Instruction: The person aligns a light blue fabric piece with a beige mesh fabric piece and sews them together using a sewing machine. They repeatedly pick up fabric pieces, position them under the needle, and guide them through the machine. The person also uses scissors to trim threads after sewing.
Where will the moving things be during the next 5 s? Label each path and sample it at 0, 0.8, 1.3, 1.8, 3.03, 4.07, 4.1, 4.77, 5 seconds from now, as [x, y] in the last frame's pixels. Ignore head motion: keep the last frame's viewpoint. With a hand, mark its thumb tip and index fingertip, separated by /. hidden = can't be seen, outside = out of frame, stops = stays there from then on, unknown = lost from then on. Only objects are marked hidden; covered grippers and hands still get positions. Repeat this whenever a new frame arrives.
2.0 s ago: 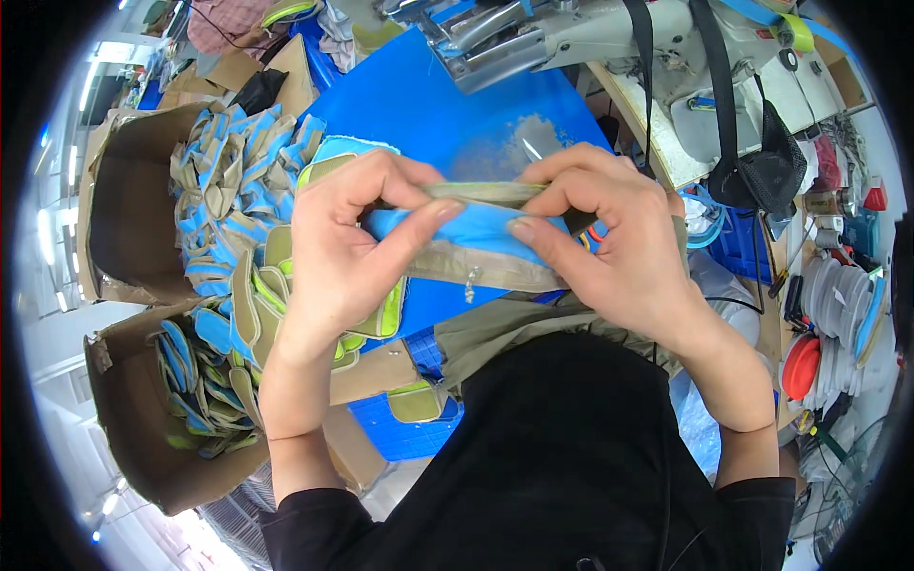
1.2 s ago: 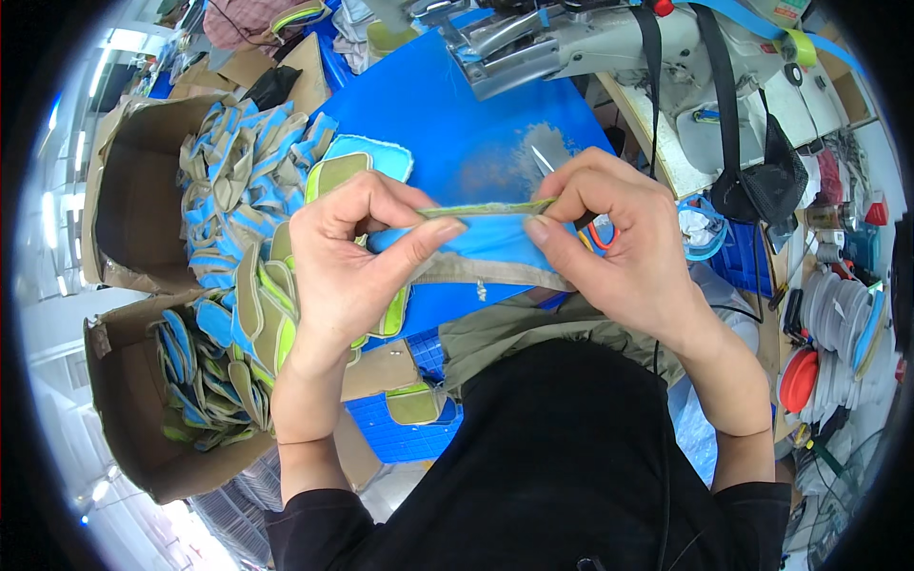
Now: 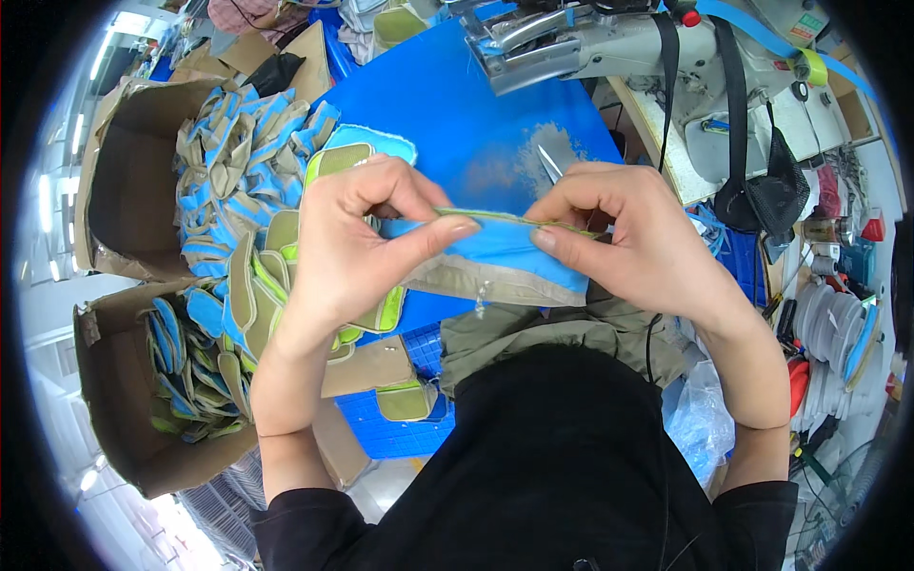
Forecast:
light blue and beige fabric pouch piece: [494, 254] [467, 213] [462, 127] [462, 122] [490, 140] [481, 125] [480, 124] [487, 106] [484, 110]
left hand: [458, 231]/[425, 232] [454, 143]/[405, 124] [432, 36]/[440, 9] [426, 5]/outside [489, 165]/[485, 155] [479, 81]/[489, 91] [487, 83]/[492, 92] [501, 71]/[493, 72] [486, 70]/[493, 70]
right hand: [551, 239]/[544, 226] [519, 206]/[493, 182] [506, 94]/[477, 91] [503, 80]/[492, 82] [520, 123]/[512, 126] [520, 133]/[508, 122] [522, 134]/[510, 123] [518, 108]/[505, 94] [516, 113]/[504, 91]

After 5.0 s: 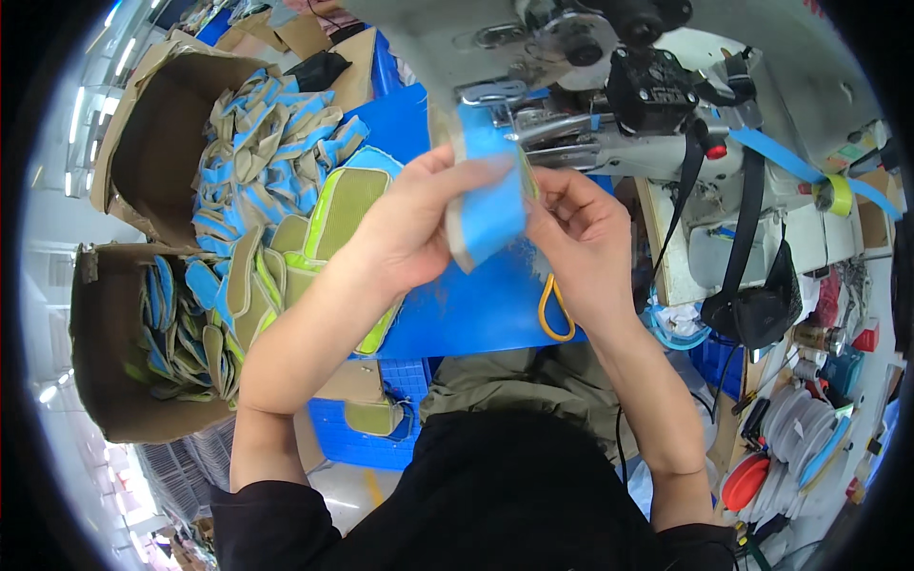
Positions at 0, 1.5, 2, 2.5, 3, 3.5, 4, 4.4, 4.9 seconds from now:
light blue and beige fabric pouch piece: [488, 197] [488, 166] [490, 199] [445, 194] [483, 214] [444, 196] [484, 217] [497, 219] [479, 219]
left hand: [498, 160]/[507, 156] [513, 222]/[511, 208] [502, 188]/[507, 172] [478, 181]/[471, 154] [489, 211]/[505, 190] [482, 187]/[481, 157] [491, 213]/[503, 188] [497, 198]/[509, 176] [487, 207]/[494, 186]
right hand: [517, 207]/[513, 180] [503, 217]/[512, 202] [511, 189]/[515, 171] [468, 187]/[503, 183] [494, 191]/[511, 182] [471, 191]/[489, 176] [493, 195]/[506, 174] [503, 189]/[511, 169] [491, 198]/[505, 177]

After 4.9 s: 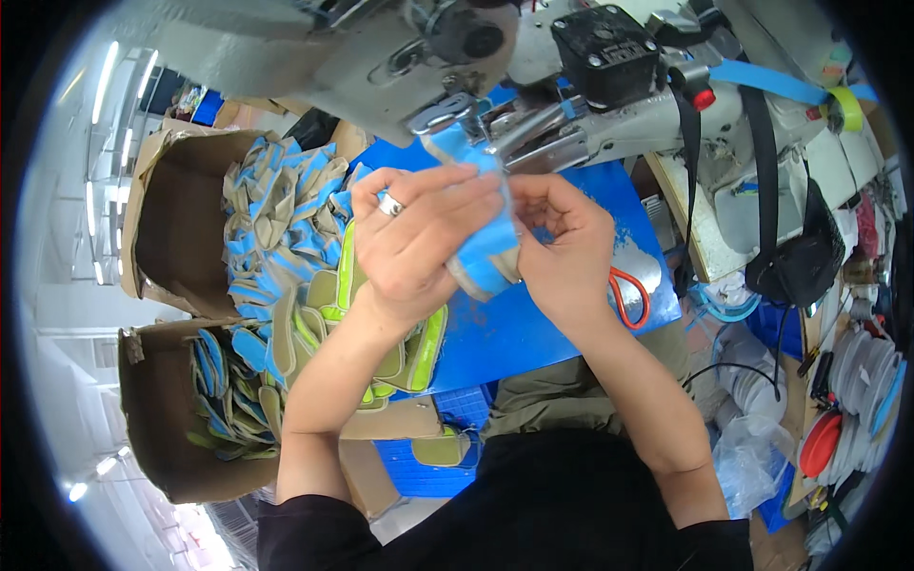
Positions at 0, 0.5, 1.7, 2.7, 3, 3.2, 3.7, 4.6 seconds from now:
light blue and beige fabric pouch piece: [486, 240] [511, 245] [514, 251] [462, 250] [498, 258] [509, 267] [477, 232] [483, 236]
left hand: [489, 226]/[488, 204] [499, 216]/[500, 187] [513, 229]/[511, 189] [502, 258]/[491, 190] [503, 249]/[508, 198] [501, 254]/[508, 204] [480, 215]/[480, 164] [492, 247]/[488, 170]
right hand: [496, 215]/[504, 190] [517, 204]/[510, 186] [526, 222]/[512, 199] [513, 234]/[503, 212] [517, 232]/[509, 213] [526, 236]/[516, 216] [504, 203]/[497, 186] [507, 205]/[498, 193]

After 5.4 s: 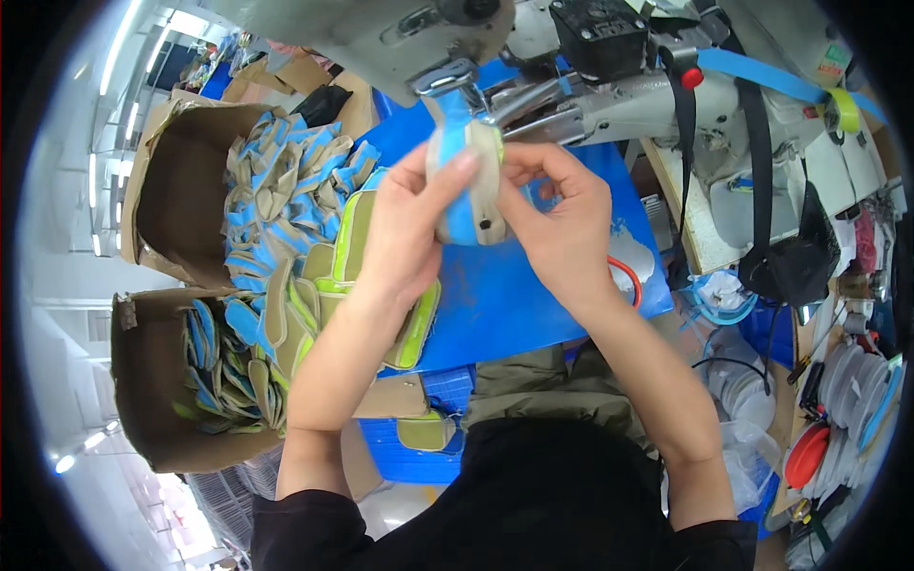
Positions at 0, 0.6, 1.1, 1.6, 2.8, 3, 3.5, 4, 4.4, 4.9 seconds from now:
light blue and beige fabric pouch piece: [466, 178] [467, 182] [470, 181] [468, 174] [487, 207] [472, 216] [489, 220] [484, 201] stops
left hand: [463, 153]/[480, 147] [479, 163]/[479, 142] [489, 151]/[482, 132] [489, 154]/[472, 122] [497, 173]/[485, 144] [455, 167]/[479, 168] [505, 179]/[499, 162] [494, 142]/[489, 138] [492, 138]/[483, 127] [494, 168]/[499, 169]
right hand: [493, 187]/[497, 157] [500, 185]/[503, 162] [503, 185]/[504, 165] [500, 181]/[502, 156] [520, 210]/[509, 179] [520, 253]/[512, 216] [539, 278]/[530, 247] [531, 251]/[523, 219] [526, 231]/[518, 201] [521, 230]/[514, 197]

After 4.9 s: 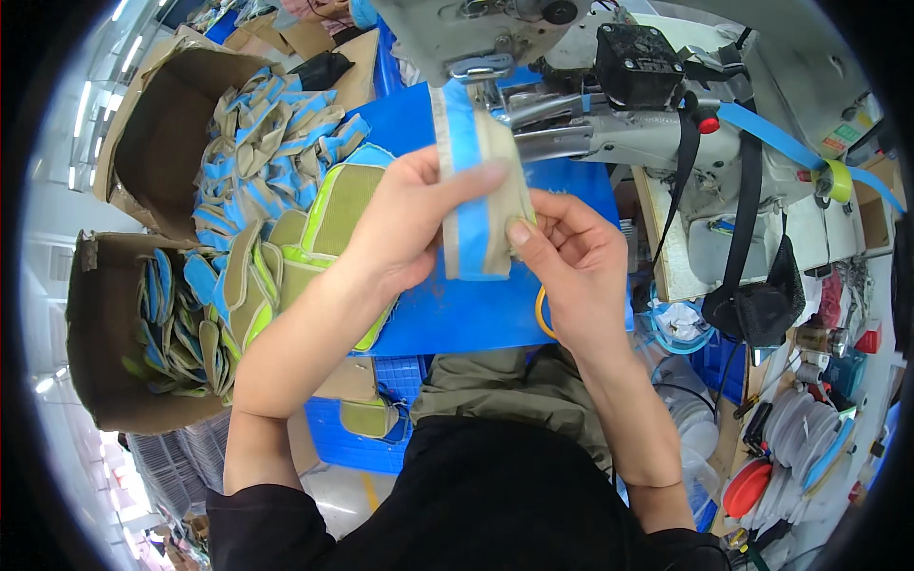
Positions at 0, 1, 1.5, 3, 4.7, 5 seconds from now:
light blue and beige fabric pouch piece: [478, 188] [475, 169] [470, 165] [464, 156] [476, 175] [469, 170]
left hand: [499, 165]/[501, 167] [500, 133]/[501, 136] [491, 153]/[504, 153] [479, 141]/[487, 130] [497, 142]/[489, 114] [466, 130]/[477, 124]
right hand: [513, 229]/[511, 197] [508, 196]/[507, 165] [513, 193]/[508, 166] [497, 186]/[511, 164] [501, 180]/[503, 154] [498, 180]/[498, 157]

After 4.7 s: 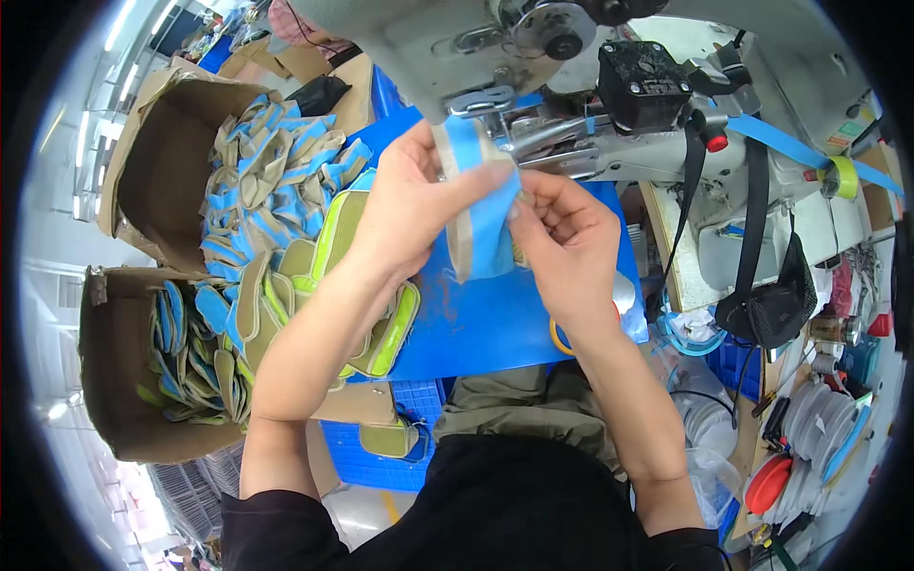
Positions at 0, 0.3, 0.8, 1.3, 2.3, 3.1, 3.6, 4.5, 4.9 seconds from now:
light blue and beige fabric pouch piece: [483, 204] [475, 200] [480, 202] [488, 205] [482, 203] [485, 193] [477, 178] [476, 191] [468, 194]
left hand: [503, 170]/[491, 140] [470, 161]/[481, 151] [495, 174]/[483, 136] [507, 166]/[489, 131] [487, 189]/[483, 176] [504, 181]/[496, 164] [485, 201]/[488, 185] [495, 181]/[492, 165] [492, 189]/[483, 157]
right hand: [508, 208]/[509, 181] [506, 209]/[504, 184] [509, 219]/[503, 196] [518, 222]/[515, 194] [513, 227]/[512, 193] [514, 225]/[516, 205] [515, 214]/[522, 188] [514, 210]/[521, 194] [498, 212]/[517, 193]

